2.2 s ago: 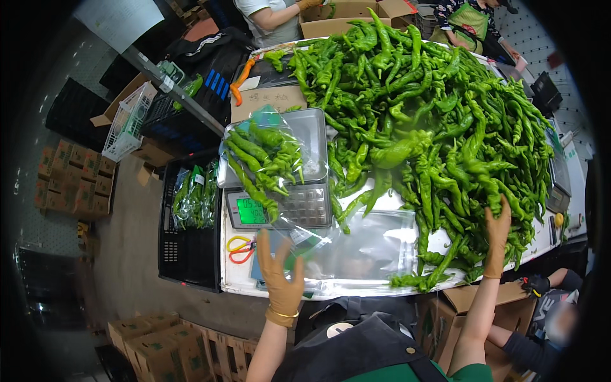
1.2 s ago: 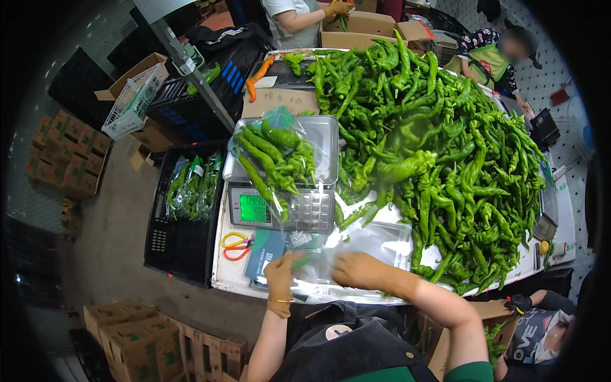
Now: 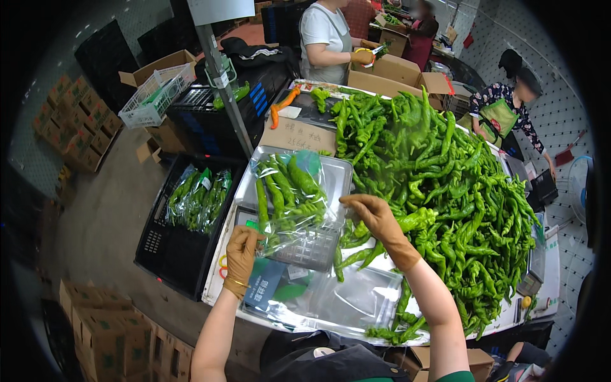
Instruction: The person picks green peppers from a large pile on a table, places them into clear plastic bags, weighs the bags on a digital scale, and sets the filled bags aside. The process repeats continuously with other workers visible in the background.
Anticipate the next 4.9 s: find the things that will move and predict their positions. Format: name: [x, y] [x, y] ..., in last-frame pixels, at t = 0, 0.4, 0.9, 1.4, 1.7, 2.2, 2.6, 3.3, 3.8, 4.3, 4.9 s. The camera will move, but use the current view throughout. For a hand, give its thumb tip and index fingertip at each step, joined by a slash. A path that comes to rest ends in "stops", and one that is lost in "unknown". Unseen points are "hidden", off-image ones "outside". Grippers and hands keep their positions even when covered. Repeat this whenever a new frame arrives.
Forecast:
filled clear pepper bag with green header: [290, 199] [292, 201] [279, 238] [320, 261] [330, 278] [326, 274] [171, 232] [168, 239] [164, 229] [163, 228] [180, 260]
left hand: [255, 234]/[262, 236] [262, 228]/[270, 230] [253, 287]/[261, 261] [329, 323]/[349, 300] [269, 279]/[274, 261] [290, 295]/[288, 276] [159, 252]/[148, 241] [163, 243]/[157, 237] [162, 241]/[156, 236] [164, 246]/[157, 241] [190, 279]/[180, 281]
right hand: [352, 205]/[345, 201] [322, 197]/[329, 197] [325, 268]/[323, 243] [335, 263]/[309, 249] [337, 271]/[315, 256] [334, 267]/[318, 255] [348, 250]/[335, 239] [316, 294]/[313, 288] [302, 284]/[300, 281] stops

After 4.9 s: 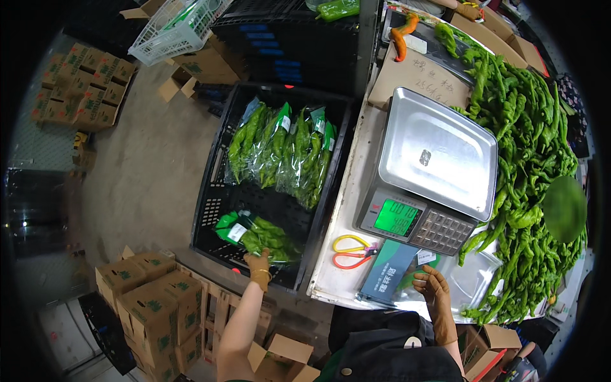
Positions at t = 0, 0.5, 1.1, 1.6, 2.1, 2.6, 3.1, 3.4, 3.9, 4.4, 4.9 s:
filled clear pepper bag with green header: [258, 237] [268, 241] [281, 265] stops
clear plastic bag with teal header: [420, 276] [420, 276] [420, 276] [420, 276] [455, 283] [425, 275] [438, 280] [447, 301] [464, 208] [469, 195] [473, 194]
left hand: [262, 248]/[248, 250] [264, 234]/[254, 216] [258, 219]/[253, 207] [432, 297]/[432, 287] [443, 288]/[439, 284] [396, 258]/[391, 245] [396, 292]/[392, 296] [416, 330]/[415, 344] [467, 176]/[490, 148] [446, 276]/[459, 260] [449, 256]/[447, 235]
right hand: [431, 276]/[424, 268] [435, 278]/[430, 269] [429, 279]/[428, 273] [453, 254]/[456, 246] [505, 265]/[504, 255] [469, 261]/[469, 257] [475, 275]/[478, 274] [465, 308]/[483, 270] [469, 241]/[458, 244] [470, 219]/[455, 229] [476, 217]/[464, 230]

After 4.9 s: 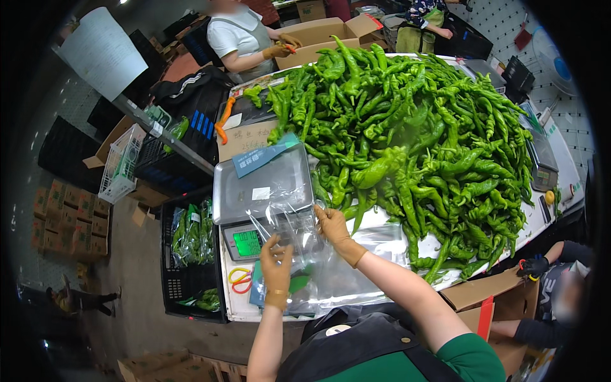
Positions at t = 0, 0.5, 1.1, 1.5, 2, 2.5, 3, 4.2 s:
clear plastic bag with teal header: [277, 196] [276, 200] [273, 198] [274, 200] [274, 200] [274, 200] [274, 200] [271, 208]
long green pepper: hidden hidden hidden hidden hidden [425, 226] [343, 273] [270, 178]
left hand: [291, 249]/[275, 235] [279, 291]/[283, 277] [309, 278]/[305, 268] [266, 259]/[271, 246] [284, 257]/[291, 236] [284, 256]/[295, 247] [283, 259]/[289, 231] [294, 282]/[296, 246]
right hand: [314, 207]/[317, 222] [317, 213]/[320, 228] [310, 209]/[314, 227] [322, 207]/[327, 204] [458, 192]/[474, 181] [441, 262]/[440, 249] [371, 291]/[369, 271] [259, 204]/[268, 179]

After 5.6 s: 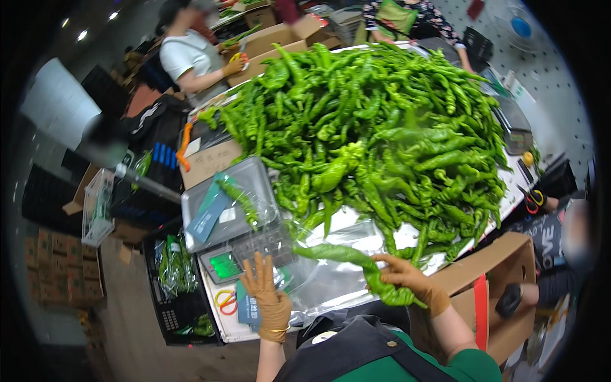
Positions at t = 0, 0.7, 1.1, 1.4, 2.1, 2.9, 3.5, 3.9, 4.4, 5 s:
curved green pepper: [361, 262] [215, 222] stops
thick green pepper: hidden hidden [412, 136] [418, 139] [340, 291] [230, 214] stops
long wrinkled green pepper: hidden hidden hidden hidden hidden hidden [378, 185] [322, 268] [341, 250] [309, 269]
twisted green pepper: hidden hidden hidden hidden hidden hidden [463, 141] [449, 143] [388, 231] [341, 254]
left hand: [274, 295]/[269, 256] [282, 297]/[276, 264] [270, 293]/[273, 262] [269, 293]/[272, 262] [281, 292]/[275, 255] [288, 291]/[285, 275] [371, 271]/[348, 235] [352, 252]/[342, 249] [382, 263]/[369, 226] [344, 272]/[331, 245]
right hand: [379, 279]/[368, 259] [288, 266]/[281, 257] [414, 153]/[415, 157] [424, 141]/[419, 144] [369, 318]/[367, 286] [397, 232]/[390, 222] [413, 187]/[408, 166] [466, 151]/[464, 145] [390, 183]/[365, 159] [381, 285]/[373, 246]

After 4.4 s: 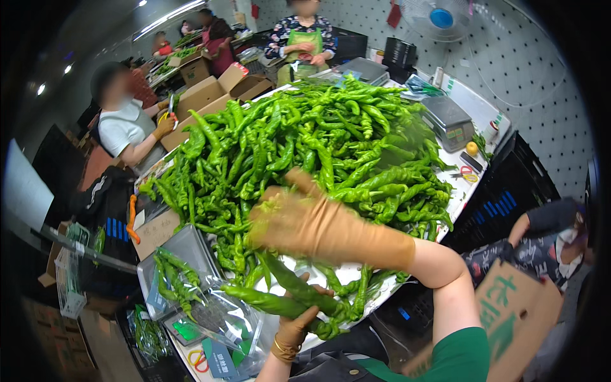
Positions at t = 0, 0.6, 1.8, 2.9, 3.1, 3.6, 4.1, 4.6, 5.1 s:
clear plastic bag with teal header: [191, 296] [191, 296] [191, 296] [191, 296] [191, 296] [191, 296] [184, 284] [177, 287] [174, 287]
long wrinkled green pepper: [272, 304] [238, 328] [283, 311] [301, 331] [296, 333] [282, 353] [249, 337] [209, 319] [168, 288]
twisted green pepper: [298, 286] [262, 312] [295, 297] [295, 320] [291, 320] [275, 336] [242, 320] [204, 302] [170, 273]
left hand: [313, 309]/[297, 276] [280, 323]/[268, 298] [211, 364]/[205, 353] [232, 344]/[232, 318] [230, 343]/[228, 315] [222, 346]/[212, 318] [236, 342]/[224, 316] [238, 339]/[225, 316] [240, 331]/[226, 305]
right hand: [301, 235]/[267, 221] [321, 328]/[302, 295] [321, 295]/[289, 280] [329, 329]/[299, 314] [331, 330]/[296, 306] [330, 347]/[289, 319] [267, 341]/[256, 309] [226, 319]/[227, 294] [186, 292]/[188, 262]

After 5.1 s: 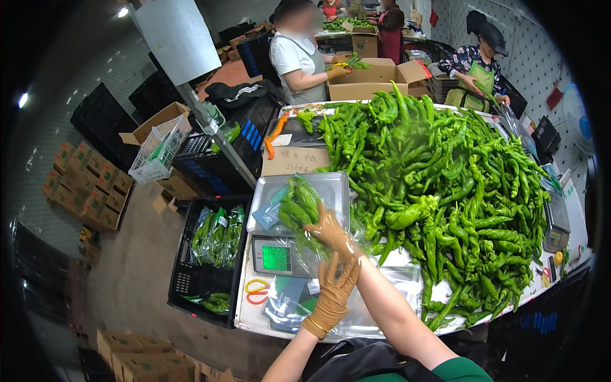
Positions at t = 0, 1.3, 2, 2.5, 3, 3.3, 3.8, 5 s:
tapered green pepper: hidden [391, 313] [287, 233] [278, 213] [280, 223] stops
left hand: [343, 290]/[358, 261] [325, 289]/[341, 259] [332, 281]/[334, 253] [339, 277]/[352, 250] [307, 313]/[310, 304] [310, 303]/[330, 303] [314, 300]/[311, 297] [323, 292]/[336, 283]
right hand: [305, 229]/[321, 205] [408, 337]/[409, 321] [312, 266]/[308, 238] [299, 243]/[293, 221] [363, 295]/[358, 283] [347, 304]/[342, 297] [377, 299]/[379, 295] [448, 271]/[450, 274]

